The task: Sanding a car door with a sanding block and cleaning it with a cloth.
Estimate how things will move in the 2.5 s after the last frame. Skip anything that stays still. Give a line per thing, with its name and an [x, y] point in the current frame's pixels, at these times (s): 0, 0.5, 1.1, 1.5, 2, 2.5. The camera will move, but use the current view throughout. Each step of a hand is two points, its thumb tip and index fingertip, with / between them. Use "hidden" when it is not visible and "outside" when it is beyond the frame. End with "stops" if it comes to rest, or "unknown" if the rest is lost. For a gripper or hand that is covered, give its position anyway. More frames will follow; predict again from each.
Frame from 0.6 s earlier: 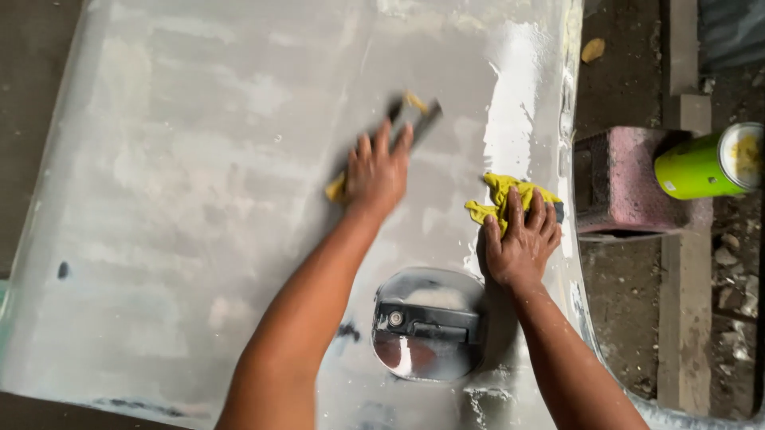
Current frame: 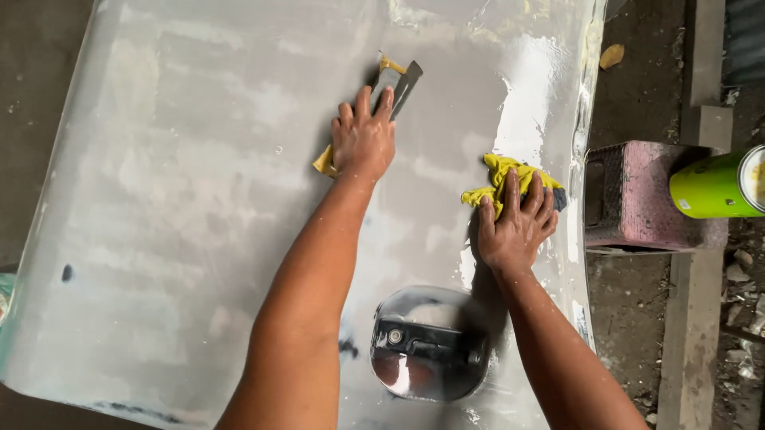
sanding block with yellow sandpaper: [369, 117] [341, 219] [357, 195] [372, 65] [379, 166] [392, 231]
left hand: [393, 132]/[392, 96] [363, 235]/[361, 200] [375, 213]/[377, 175] [396, 78]/[395, 38] [395, 185]/[402, 152] [405, 252]/[417, 221]

